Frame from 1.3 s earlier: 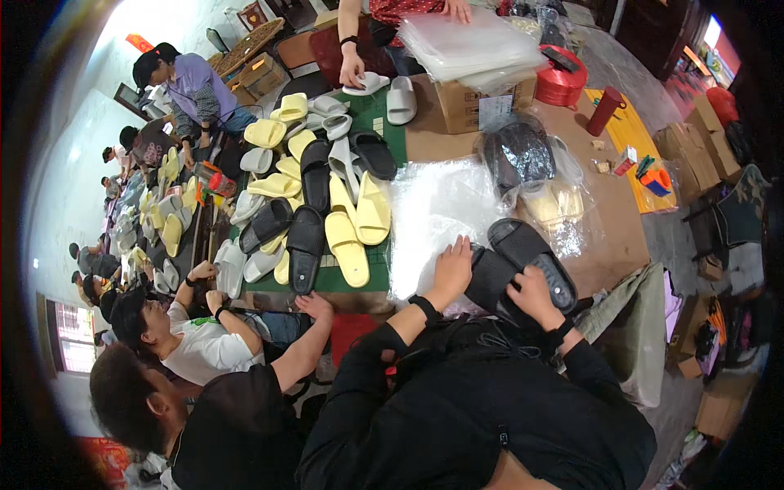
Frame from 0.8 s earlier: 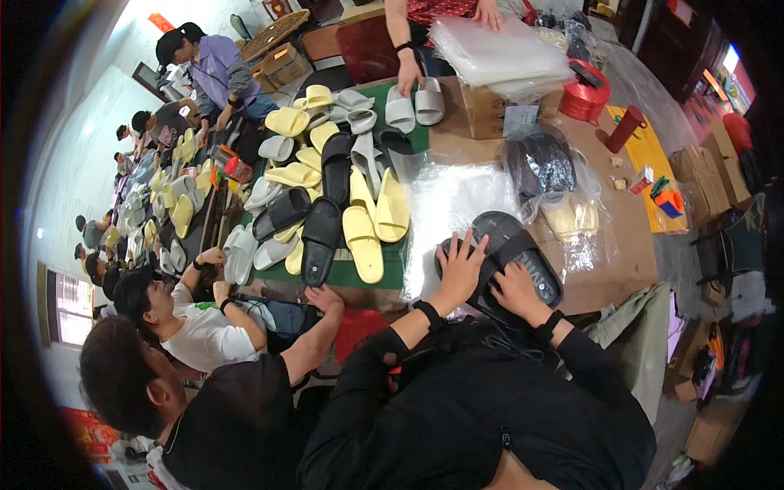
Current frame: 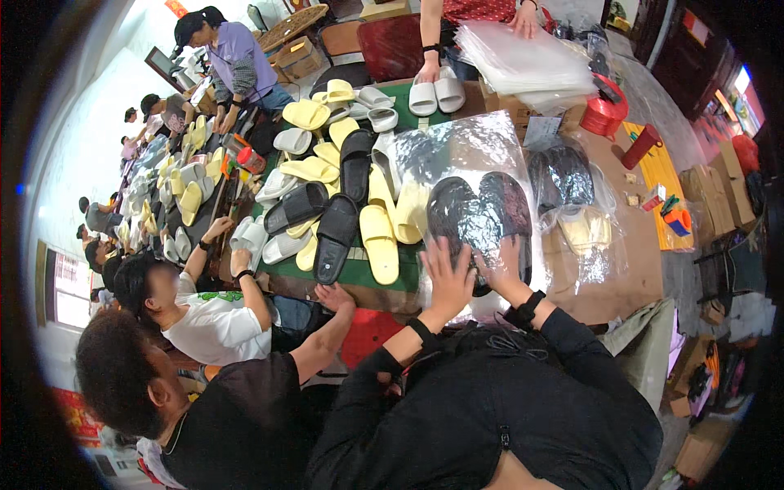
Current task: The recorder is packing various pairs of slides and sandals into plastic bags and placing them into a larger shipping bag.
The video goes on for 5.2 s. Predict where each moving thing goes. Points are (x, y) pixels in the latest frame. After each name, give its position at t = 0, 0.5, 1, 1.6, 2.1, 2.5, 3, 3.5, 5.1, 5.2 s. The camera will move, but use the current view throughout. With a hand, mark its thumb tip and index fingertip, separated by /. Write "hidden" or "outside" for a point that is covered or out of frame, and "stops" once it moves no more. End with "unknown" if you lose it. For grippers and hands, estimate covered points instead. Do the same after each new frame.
pair of black slides: (480, 227) (470, 235) (469, 237) (457, 241) (461, 241) (470, 245) (477, 235) (482, 216) (574, 176) (572, 176)
clear plastic bag: (468, 206) (482, 222) (475, 234) (467, 238) (466, 241) (474, 245) (478, 241) (480, 228) (576, 168) (572, 170)
left hand: (473, 271)/(470, 246) (452, 273)/(436, 248) (462, 293)/(469, 280) (463, 291)/(465, 277) (462, 296)/(460, 296) (464, 297)/(462, 298) (467, 295)/(460, 297) (478, 258)/(482, 271) (487, 301)/(490, 297) (489, 302)/(492, 297)
right hand: (478, 258)/(483, 243) (479, 236)/(492, 229) (476, 230)/(492, 219) (481, 258)/(484, 229) (485, 265)/(489, 233) (495, 297)/(510, 258) (504, 286)/(512, 258) (496, 277)/(500, 291) (585, 175)/(586, 173) (581, 175)/(579, 175)

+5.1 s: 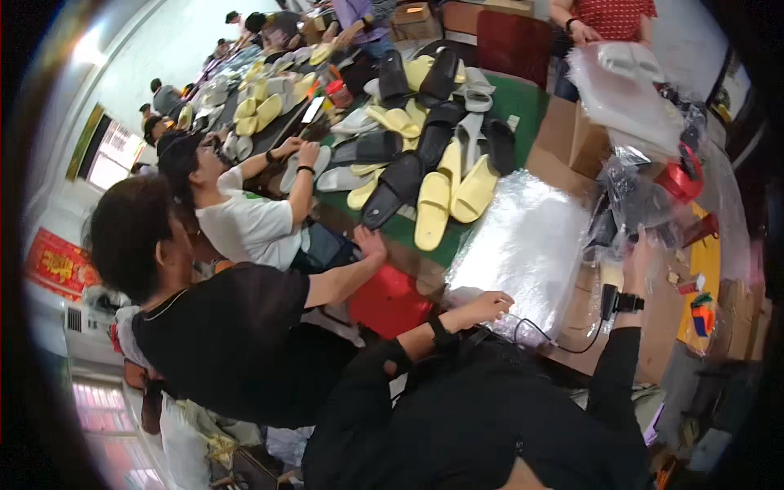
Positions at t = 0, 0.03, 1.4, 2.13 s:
pair of black slides: (631, 211) (629, 211) (610, 183) (610, 183)
clear plastic bag: (635, 211) (631, 212) (611, 193) (611, 193)
left hand: (507, 305)/(511, 303) (508, 306)/(512, 304) (378, 167)/(354, 166) (380, 173)/(375, 159)
right hand: (640, 228)/(641, 228) (636, 228)/(634, 227) (533, 290)/(541, 283) (529, 296)/(536, 285)

